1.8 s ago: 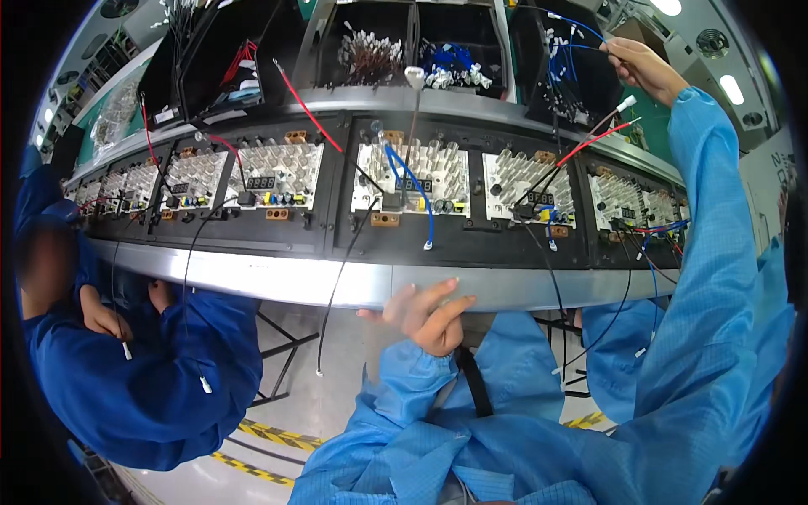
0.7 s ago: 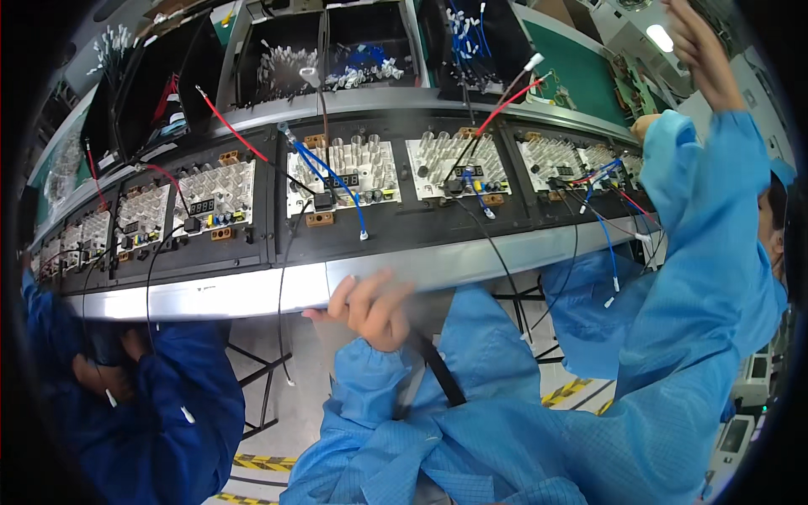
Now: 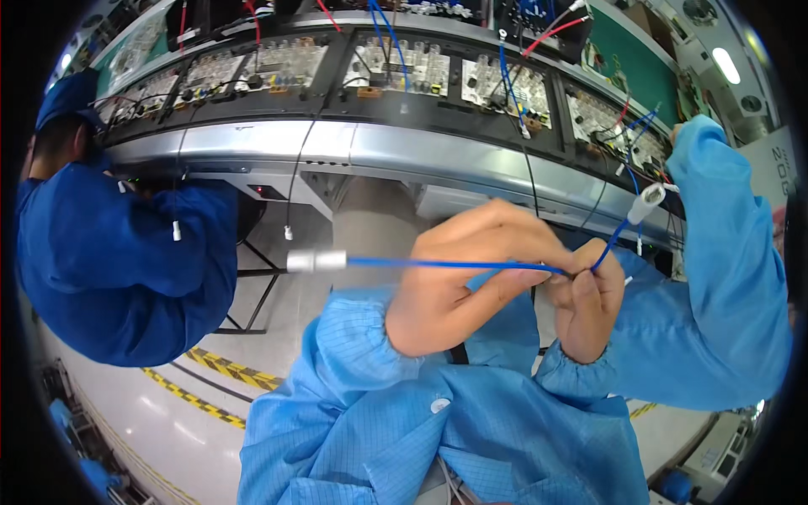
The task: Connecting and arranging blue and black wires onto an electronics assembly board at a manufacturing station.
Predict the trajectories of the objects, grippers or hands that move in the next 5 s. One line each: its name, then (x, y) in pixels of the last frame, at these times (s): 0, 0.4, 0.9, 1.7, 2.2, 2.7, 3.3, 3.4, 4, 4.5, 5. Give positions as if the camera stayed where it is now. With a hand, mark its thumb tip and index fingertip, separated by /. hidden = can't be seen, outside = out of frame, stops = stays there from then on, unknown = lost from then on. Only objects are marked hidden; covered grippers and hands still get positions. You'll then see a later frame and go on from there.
blue wire with white connector: (461, 264) (421, 205) (305, 38) (305, 61) (322, 79) (299, 82) hidden hidden hidden (338, 36) (424, 56)
blue wire with white connector: (611, 242) (629, 231) (657, 249) (641, 218) (635, 219) (634, 207) (638, 204) (641, 201) (639, 186) (638, 181) (645, 197)
left hand: (532, 279)/(553, 250) (500, 217)/(510, 202) (366, 51)/(366, 42) (383, 51)/(377, 44) (389, 57)/(386, 48) (369, 61)/(367, 55) (387, 51)/(384, 48) (389, 52)/(385, 51) (408, 52)/(403, 53) (417, 52)/(417, 47) (422, 64)/(422, 57)
right hand: (580, 269)/(556, 275) (602, 244)/(571, 249) (672, 268)/(640, 257) (651, 244)/(629, 231) (652, 241)/(629, 225) (657, 231)/(633, 215) (660, 224)/(635, 210) (660, 221)/(637, 208) (659, 201)/(640, 192) (658, 193)/(637, 193) (665, 212)/(642, 211)

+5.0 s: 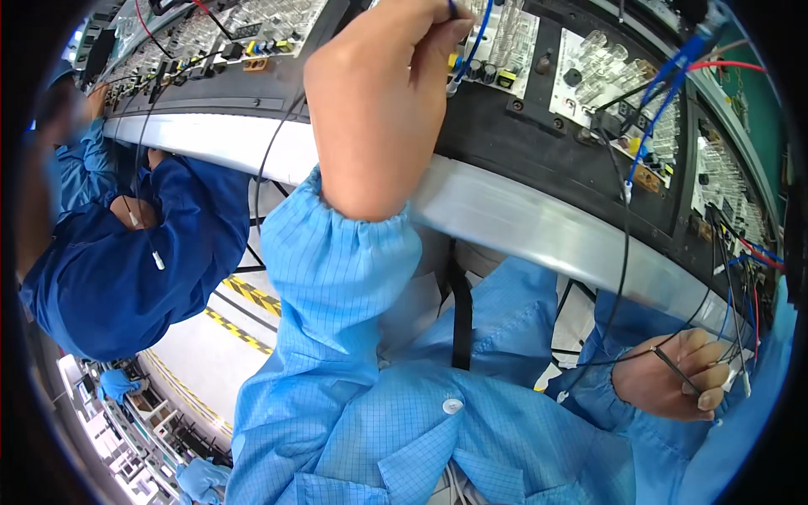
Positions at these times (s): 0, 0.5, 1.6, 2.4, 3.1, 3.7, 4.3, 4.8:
blue wire with white connector: (452, 8) (495, 45) (593, 195) stops
blue wire with white connector: (703, 395) (692, 451) (745, 207) (766, 303) (732, 216) (776, 161) (776, 161) hidden
left hand: (440, 26)/(443, 12) (470, 41)/(464, 24) (428, 171)/(460, 151) (421, 168)/(453, 148) (421, 171)/(440, 148) (439, 177)/(464, 169) (455, 187)/(471, 167) (487, 261)/(498, 230)
right hand: (705, 424)/(686, 411) (691, 472)/(680, 449) (707, 148)/(699, 139) (730, 197)/(731, 185) (712, 145)/(702, 142) (703, 137)/(726, 113) (691, 411)/(702, 386) unknown

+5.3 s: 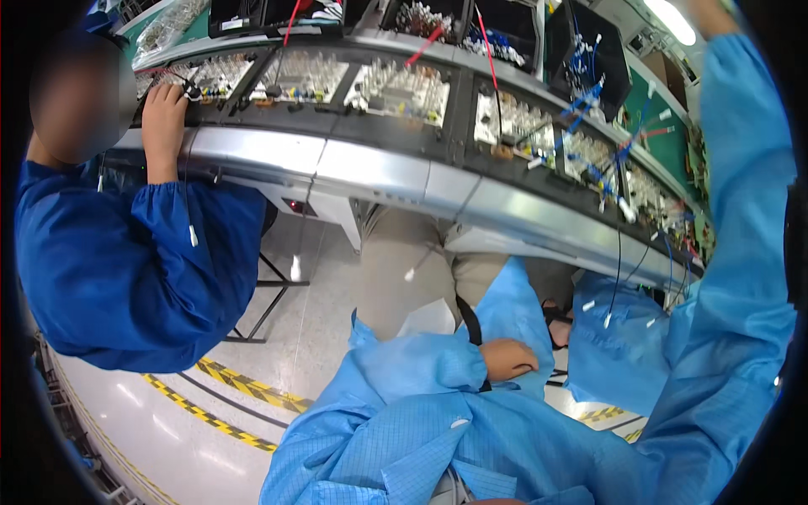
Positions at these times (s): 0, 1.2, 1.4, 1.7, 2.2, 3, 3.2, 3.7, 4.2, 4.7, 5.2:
brown wire with white connector: hidden hidden hidden hidden outside (664, 309) (665, 336) (532, 329) (480, 227) (370, 172) hidden
brown wire with white connector: hidden hidden hidden hidden outside (654, 319) (640, 341) (519, 335) (462, 253) (483, 286) (541, 326)
left hand: (525, 371)/(531, 367) (408, 260)/(432, 264) (407, 255)/(434, 260) (397, 243)/(431, 258) (410, 254)/(431, 262) (450, 372)/(463, 368) (456, 390)/(483, 360) (390, 381)/(395, 370) (366, 326)/(366, 330) (285, 284)/(291, 282) (256, 79)/(260, 78)
right hand: outside (429, 35)/(440, 44) (432, 37)/(439, 46) (430, 18)/(438, 16) outside (764, 226)/(713, 212) (570, 379)/(563, 364) (494, 343)/(477, 341) (403, 302)/(407, 284) (380, 304)/(374, 281) (482, 336)/(474, 316)

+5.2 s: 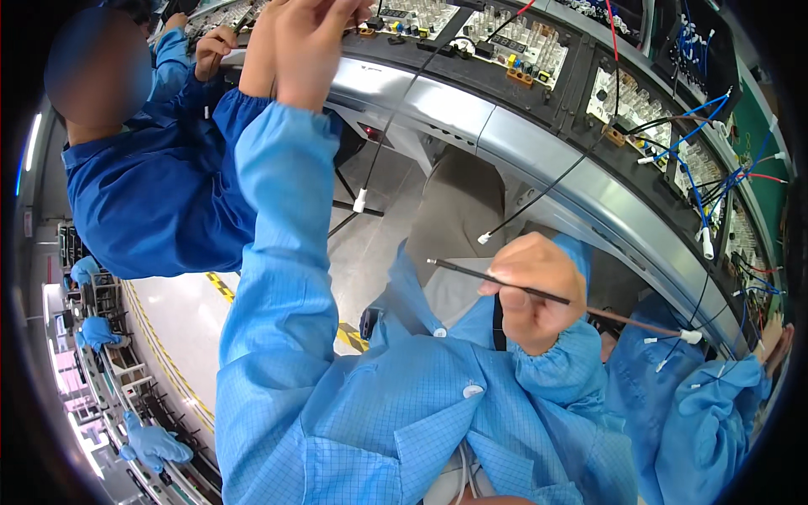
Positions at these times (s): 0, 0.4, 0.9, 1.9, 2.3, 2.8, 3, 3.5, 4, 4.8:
brown wire with white connector: (568, 303) (569, 275) (559, 253) (472, 256) (444, 271) (409, 271) (415, 260) (499, 297) (514, 320) (514, 301)
left hand: outside (372, 4)/(376, 2) (382, 3)/(387, 1) (394, 8)/(397, 8) (385, 10)/(391, 11) (358, 10)/(363, 9) (361, 11)/(362, 8) (389, 18)/(386, 14) (397, 11)/(396, 6) (385, 16)/(385, 13)
right hand: (500, 284)/(501, 261) (500, 251)/(500, 232) (472, 229)/(476, 211) (375, 233)/(369, 223) (355, 259)/(351, 242) (335, 313)/(335, 303) (336, 316)/(337, 303) (392, 304)/(388, 288) (416, 316)/(412, 300) (420, 296)/(421, 278)

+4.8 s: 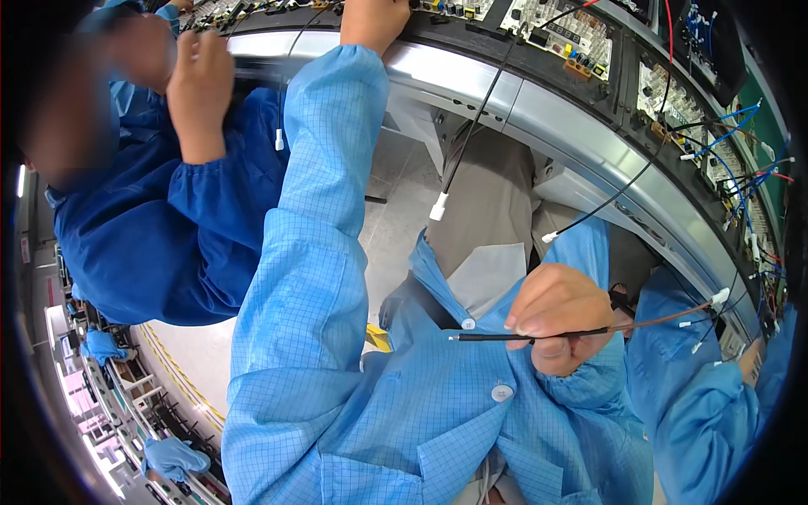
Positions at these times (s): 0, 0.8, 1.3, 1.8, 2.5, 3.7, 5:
brown wire with white connector: (602, 331) hidden hidden hidden hidden (604, 66) (604, 66)
left hand: outside outside (430, 6)/outside (419, 3)/outside (391, 5)/outside (389, 52)/(398, 48) (388, 67)/(395, 61)
right hand: (534, 354)/(525, 326) (565, 10)/(566, 5) (571, 30)/(573, 31) (566, 39)/(569, 35) (539, 26)/(572, 4) outside outside

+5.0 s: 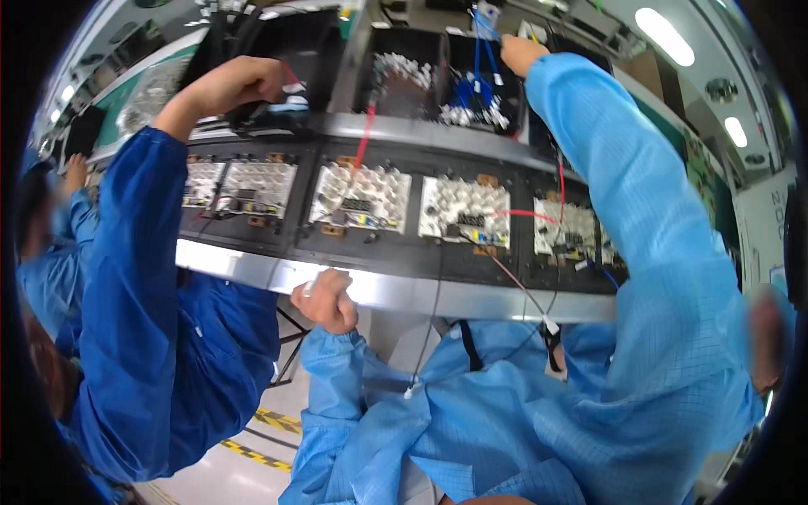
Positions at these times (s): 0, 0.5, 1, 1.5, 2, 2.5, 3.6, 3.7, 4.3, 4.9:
forked blue wire with ring terminal: (478, 50) (509, 111) (555, 255) (565, 452) (303, 434) (284, 382) (281, 209) (281, 209) (314, 209) (299, 186)
forked blue wire with ring terminal: (490, 48) (522, 105) (572, 245) (584, 451) (617, 395) (586, 354) (576, 334) (580, 333) (597, 348) (597, 365)
left hand: (346, 291)/(350, 282) (349, 285)/(357, 279) (326, 346)/(333, 340) (477, 426)/(483, 422) (334, 384)/(331, 379) (366, 286)/(358, 275) (372, 214)/(365, 208) (372, 213)/(364, 208) (363, 202)/(357, 199) (360, 200)/(358, 194)
right hand: (504, 51)/(508, 46) (658, 11)/outside (710, 385)/(713, 357) (485, 426)/(488, 424) (518, 384)/(509, 381) (486, 400)/(490, 396) (492, 380)/(504, 372) (492, 381)/(504, 373) (520, 371)/(518, 368) (480, 395)/(494, 391)

